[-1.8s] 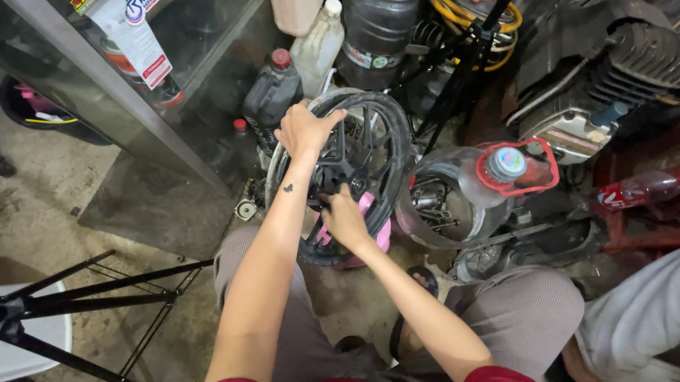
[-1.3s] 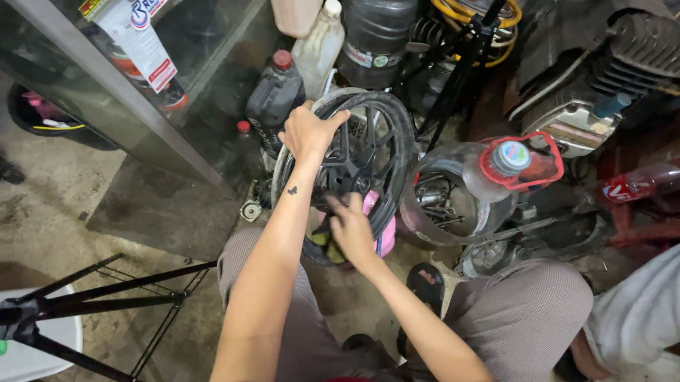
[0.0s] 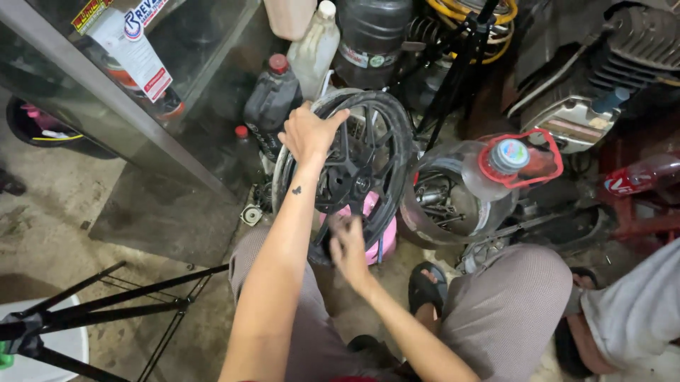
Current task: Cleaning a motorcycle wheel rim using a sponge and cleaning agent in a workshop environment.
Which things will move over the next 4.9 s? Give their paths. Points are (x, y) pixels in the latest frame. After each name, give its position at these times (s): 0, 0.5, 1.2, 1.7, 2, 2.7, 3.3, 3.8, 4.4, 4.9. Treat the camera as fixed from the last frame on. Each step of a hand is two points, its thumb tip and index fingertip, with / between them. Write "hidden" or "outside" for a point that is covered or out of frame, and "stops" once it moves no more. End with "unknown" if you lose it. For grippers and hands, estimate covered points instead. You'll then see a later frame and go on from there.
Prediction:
dirty yellow-black sponge: (330, 239) (327, 240) (344, 272) (341, 283) (344, 276) (329, 265) (319, 261) (317, 250) (312, 243) (316, 224)
left hand: (346, 111)/(311, 107) (348, 114)/(310, 107) (343, 114)/(309, 107) (347, 114)/(307, 107) (345, 115)/(305, 108) (345, 114)/(310, 114) (342, 113)/(305, 113) (342, 115)/(303, 112) (336, 90)/(304, 110) (291, 59)/(305, 95)
right hand: (334, 238)/(328, 218) (333, 244)/(320, 230) (349, 269)/(339, 255) (349, 267)/(344, 253) (348, 262)/(348, 248) (327, 276)/(324, 251) (318, 272)/(307, 253) (317, 263)/(305, 247) (316, 253)/(302, 237) (315, 230)/(301, 216)

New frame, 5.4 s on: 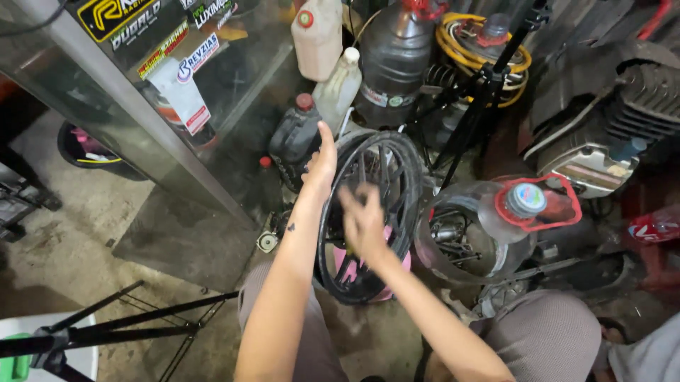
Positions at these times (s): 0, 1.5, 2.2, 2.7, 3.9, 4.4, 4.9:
dirty yellow-black sponge: (356, 207) (374, 186) (393, 164) (393, 160) (398, 186) (398, 171) (383, 174)
left hand: (324, 118)/(323, 149) (331, 150)/(324, 152) stops
right hand: (350, 208)/(341, 190) (380, 164)/(378, 144) (384, 164)/(382, 143) (387, 164)/(389, 146) (404, 162)/(406, 143) (394, 172)/(389, 154) (368, 173)/(363, 153)

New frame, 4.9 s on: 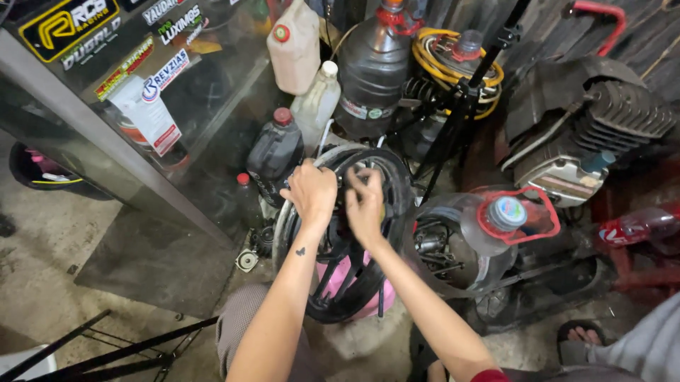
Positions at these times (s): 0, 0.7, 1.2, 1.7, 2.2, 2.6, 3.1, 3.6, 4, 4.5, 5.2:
dirty yellow-black sponge: (368, 191) (356, 233) (342, 214) (327, 220) (329, 230) (337, 239) (365, 217) (364, 214) (368, 218) (377, 210) (367, 187)
left hand: (318, 169)/(314, 166) (294, 144)/(303, 161) (303, 147)/(309, 163) (301, 149)/(306, 161) (312, 151)/(315, 163) (317, 151)/(318, 164) (336, 159)/(326, 165) (351, 157)/(323, 162) (352, 164)/(315, 166) (359, 161)/(321, 161) (355, 167)/(320, 160)
right hand: (353, 191)/(346, 170) (323, 225)/(308, 208) (336, 195)/(336, 176) (315, 229)/(310, 220) (335, 189)/(329, 179) (346, 199)/(346, 182) (368, 181)/(363, 168) (372, 183)/(365, 161) (369, 181)/(361, 161) (386, 171)/(385, 164) (378, 158)/(383, 158)

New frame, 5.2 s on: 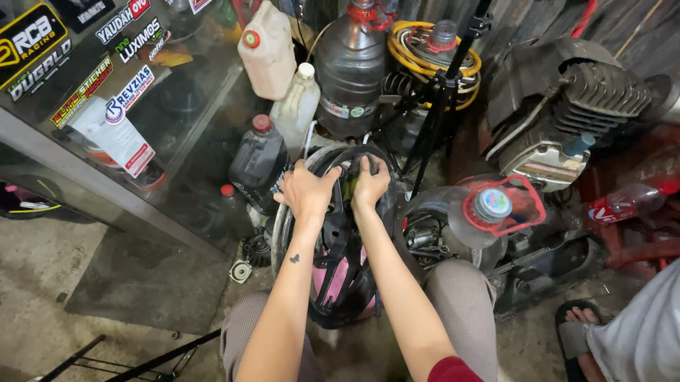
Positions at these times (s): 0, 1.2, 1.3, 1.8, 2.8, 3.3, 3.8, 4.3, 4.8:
dirty yellow-black sponge: (354, 187) (371, 195) (375, 198) (377, 201) (376, 198) (369, 177) (365, 173) (374, 193) (384, 200)
left hand: (337, 169)/(301, 164) (337, 170)/(301, 165) (337, 170)/(301, 165) (333, 168)/(297, 165) (332, 168)/(296, 165) (331, 167)/(298, 164) (333, 168)/(299, 165) (323, 172)/(290, 172) (324, 169)/(291, 169)
right hand: (362, 157)/(368, 156) (378, 168)/(388, 169) (380, 171)/(390, 172) (381, 171)/(392, 171) (377, 176)/(385, 163) (359, 160)/(367, 151) (358, 157)/(367, 151) (374, 177)/(382, 167) (385, 200)/(384, 193)

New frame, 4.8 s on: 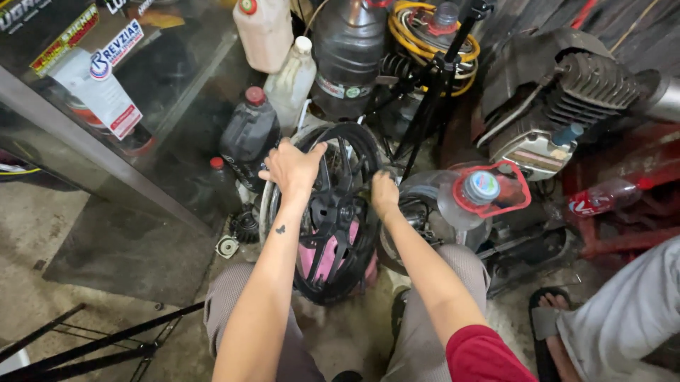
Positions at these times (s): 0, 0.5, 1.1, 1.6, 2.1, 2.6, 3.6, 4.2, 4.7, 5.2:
black motorcycle wheel rim: (334, 213) (334, 212) (334, 213) (333, 213) (335, 214) (333, 214) (327, 211) (326, 207) (325, 206) (317, 203)
dirty yellow-black sponge: (379, 183) (378, 175) (371, 184) (375, 182) (372, 182) (376, 193) (392, 265) (388, 259) (367, 229) (365, 216)
left hand: (324, 144)/(291, 143) (326, 145)/(292, 143) (328, 145)/(295, 144) (326, 145)/(294, 146) (326, 146)/(293, 145) (326, 146)/(293, 144) (327, 150)/(296, 147) (311, 162)/(283, 137) (315, 161)/(291, 135) (310, 155)/(278, 134)
right hand: (380, 183)/(379, 176) (371, 162)/(384, 152) (366, 180)/(374, 167) (368, 164)/(382, 158) (371, 168)/(374, 160) (377, 188)/(376, 181) (390, 232)/(392, 228) (384, 243)/(388, 227) (376, 219)/(385, 195) (373, 212)/(379, 185)

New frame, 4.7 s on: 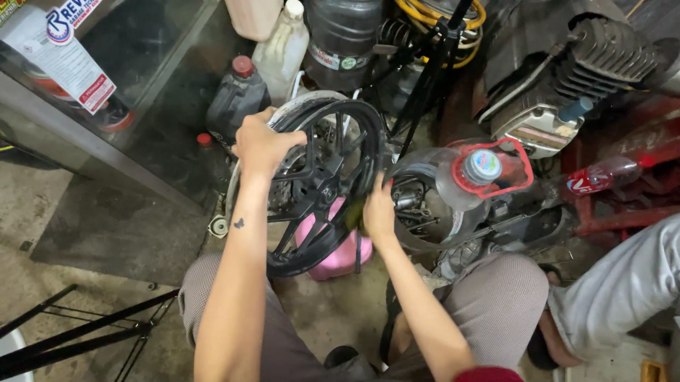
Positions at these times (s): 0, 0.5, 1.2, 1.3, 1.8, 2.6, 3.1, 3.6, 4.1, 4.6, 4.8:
dirty yellow-black sponge: (359, 210) (357, 197) (347, 215) (347, 219) (332, 252) (344, 244) (306, 301) (306, 313) (310, 310) (304, 310) (310, 296)
left hand: (303, 140)/(277, 111) (298, 133)/(263, 110) (300, 136)/(267, 111) (303, 137)/(272, 112) (306, 136)/(280, 116) (290, 133)/(256, 113) (301, 139)/(282, 127) (298, 141)/(278, 129) (300, 141)/(276, 129) (304, 143)/(274, 122) (305, 143)/(277, 126)
right hand: (369, 200)/(378, 175) (365, 193)/(372, 164) (355, 209)/(360, 190) (352, 215)/(358, 197) (335, 249)/(334, 234) (344, 240)/(350, 233) (314, 289)/(311, 263) (321, 299)/(314, 278) stops

